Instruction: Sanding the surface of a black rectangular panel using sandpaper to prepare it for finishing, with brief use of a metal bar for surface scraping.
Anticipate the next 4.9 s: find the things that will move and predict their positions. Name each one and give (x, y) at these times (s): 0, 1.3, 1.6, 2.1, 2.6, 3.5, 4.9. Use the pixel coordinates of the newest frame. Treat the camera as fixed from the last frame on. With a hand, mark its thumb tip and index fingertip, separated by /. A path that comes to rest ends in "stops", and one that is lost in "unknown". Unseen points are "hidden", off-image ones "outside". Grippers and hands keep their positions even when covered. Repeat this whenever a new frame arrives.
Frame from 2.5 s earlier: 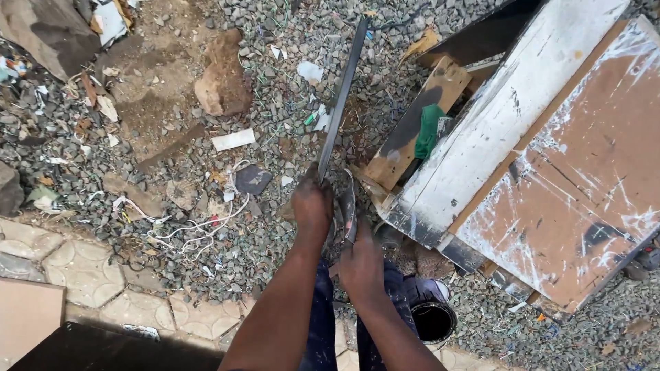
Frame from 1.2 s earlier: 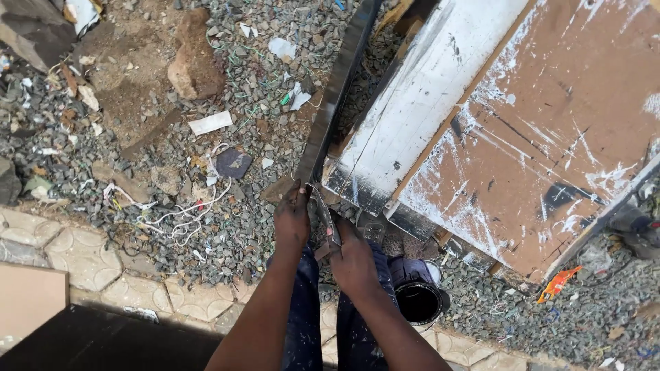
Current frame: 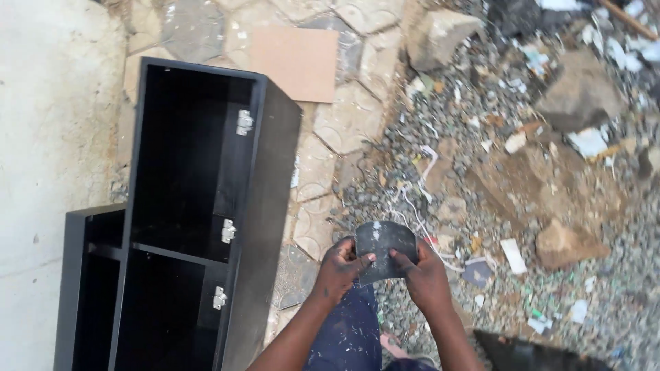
grey and purple sandpaper sheet: (385, 250) (312, 109) (310, 95) (319, 97) (535, 207) outside outside
brown square MDF board: (294, 64) (299, 79) (298, 88) (422, 79) (508, 272) outside outside
left hand: (375, 257)/(374, 244) (313, 109)/(324, 119) (310, 98)/(319, 109) (316, 102)/(316, 129) (540, 231)/(490, 249) outside outside
right hand: (394, 254)/(395, 249) (324, 65)/(331, 29) (319, 63)/(332, 66) (428, 65)/(435, 70) outside outside outside

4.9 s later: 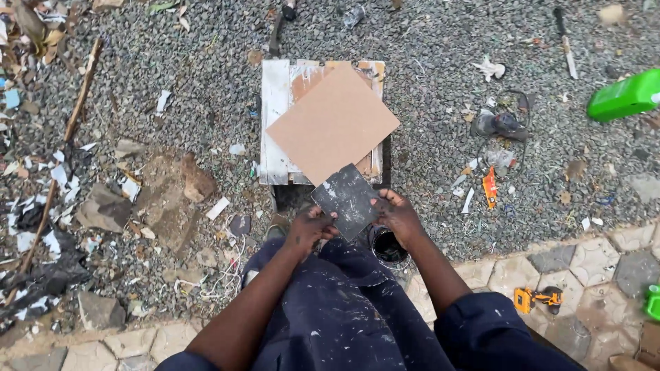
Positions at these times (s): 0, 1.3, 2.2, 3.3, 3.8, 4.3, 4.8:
black glossy panel with two hinge holes: (387, 160) (387, 160) (362, 146) (468, 147) (409, 136) (353, 126) (325, 125)
grey and purple sandpaper sheet: (348, 201) (335, 135) (406, 188) (507, 130) (443, 88) (383, 49) (357, 117)
left hand: (333, 213)/(328, 216) (326, 143)/(320, 151) (379, 195)/(370, 194) (384, 146)/(377, 143) (349, 78)/(333, 72) (260, 121)/(260, 129) (255, 134)/(258, 152)
right hand: (368, 201)/(373, 196) (384, 157)/(380, 161) (410, 187)/(416, 187) (500, 149)/(507, 142) unknown

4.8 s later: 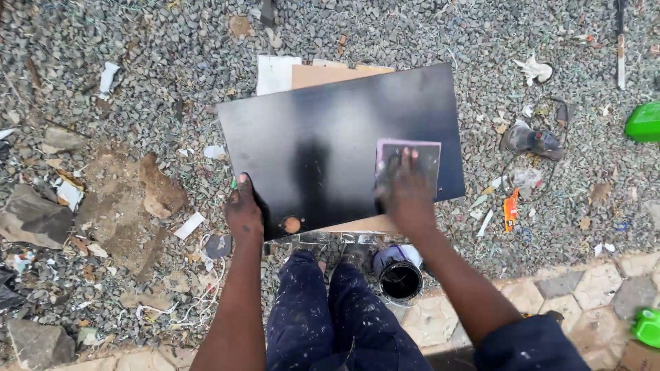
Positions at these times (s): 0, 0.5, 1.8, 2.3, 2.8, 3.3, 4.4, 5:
black glossy panel with two hinge holes: (342, 149) (344, 147) (348, 154) (351, 150) (347, 135) (359, 134) stops
grey and purple sandpaper sheet: (408, 169) (298, 208) (442, 91) (370, 107) (286, 167) (278, 204) (264, 142) (258, 128)
left hand: (247, 177)/(250, 195) (254, 196)/(252, 203) (246, 190)/(247, 195) (250, 174)/(249, 185) (244, 183)/(248, 188) (326, 196)/(299, 175) (284, 137)/(244, 124) (243, 101)/(229, 112)
right hand: (390, 188)/(401, 154) (284, 202)/(295, 172) (422, 80)/(444, 72) (345, 105)/(353, 95) (260, 175)/(271, 148) (346, 102)/(367, 74) (341, 94)/(366, 70) (344, 95)/(369, 74)

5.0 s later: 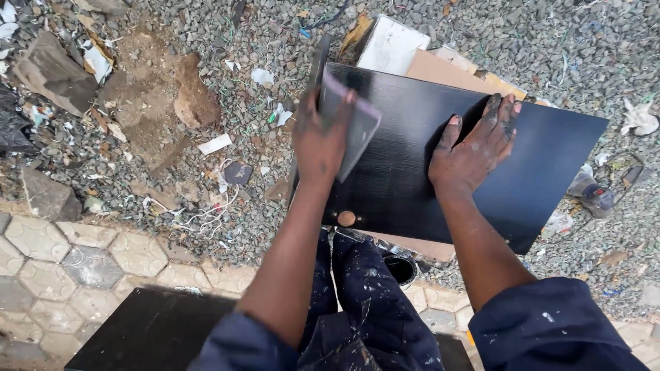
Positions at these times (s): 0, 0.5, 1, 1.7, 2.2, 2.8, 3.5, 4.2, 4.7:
black glossy panel with two hinge holes: (452, 157) (452, 157) (452, 157) (452, 157) (441, 164) (426, 159) (479, 158) (497, 164) (494, 162)
grey and purple sandpaper sheet: (349, 124) (395, 186) (323, 191) (326, 49) (390, 133) (549, 159) (522, 211) (550, 258) (526, 183)
left hand: (351, 97)/(321, 87) (421, 191)/(410, 157) (335, 184)/(298, 165) (339, 69)/(329, 42) (325, 142)/(305, 122) (339, 130)/(300, 122) (500, 142)/(509, 106) (515, 144)/(521, 108) (517, 142)/(518, 107)
right hand: (456, 118)/(495, 101) (455, 118)/(497, 100) (455, 119)/(494, 101) (452, 115)/(494, 97) (452, 116)/(488, 97) (479, 131)/(525, 117) (483, 217)/(530, 198) (558, 244)/(565, 241) (507, 176)/(534, 173)

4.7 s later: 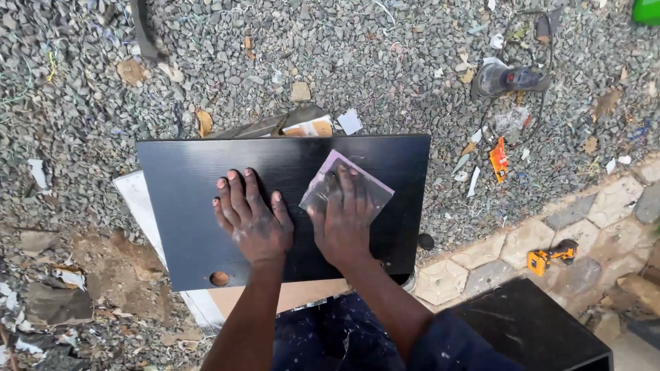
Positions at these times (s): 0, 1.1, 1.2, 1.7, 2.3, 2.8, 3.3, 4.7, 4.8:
black glossy panel with two hinge holes: (287, 211) (288, 200) (289, 199) (281, 203) (279, 203) (282, 200) (278, 203) (271, 207) (270, 205)
grey and purple sandpaper sheet: (346, 192) (243, 134) (230, 140) (310, 123) (324, 139) (125, 135) (241, 147) (188, 120) (143, 122)
right hand: (316, 206)/(338, 184) (170, 158)/(168, 138) (166, 155)/(143, 129) (270, 162)/(290, 122) (317, 157)/(331, 128) (153, 145)/(168, 147) (237, 167)/(248, 139) (198, 130)/(205, 133) (170, 129)/(176, 129)

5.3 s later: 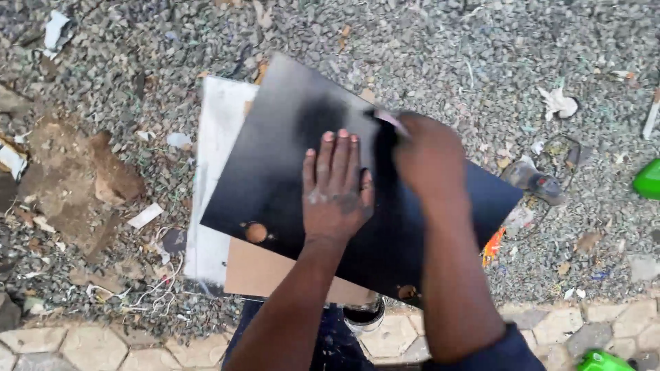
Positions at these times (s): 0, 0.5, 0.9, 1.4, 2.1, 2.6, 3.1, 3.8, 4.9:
black glossy panel with two hinge holes: (353, 183) (373, 183) (381, 187) (368, 188) (373, 187) (366, 196) (353, 194) (351, 199) (325, 210)
grey and purple sandpaper sheet: (393, 123) (513, 187) (468, 222) (464, 204) (450, 249) (384, 275) (348, 252) (270, 233) (220, 240)
left hand: (366, 170)/(357, 135) (370, 169)/(359, 135) (371, 167)/(359, 134) (374, 169)/(356, 135) (378, 169)/(357, 134) (371, 167)/(351, 134) (369, 171)/(354, 136) (205, 224)/(203, 219) (188, 246)/(205, 244)
right hand: (413, 138)/(409, 120) (493, 202)/(521, 179) (443, 201)/(477, 175) (462, 176)/(513, 165) (453, 239)/(475, 235) (381, 255)/(417, 227) (356, 237)/(386, 216) (252, 217)/(288, 186) (204, 232)/(226, 191)

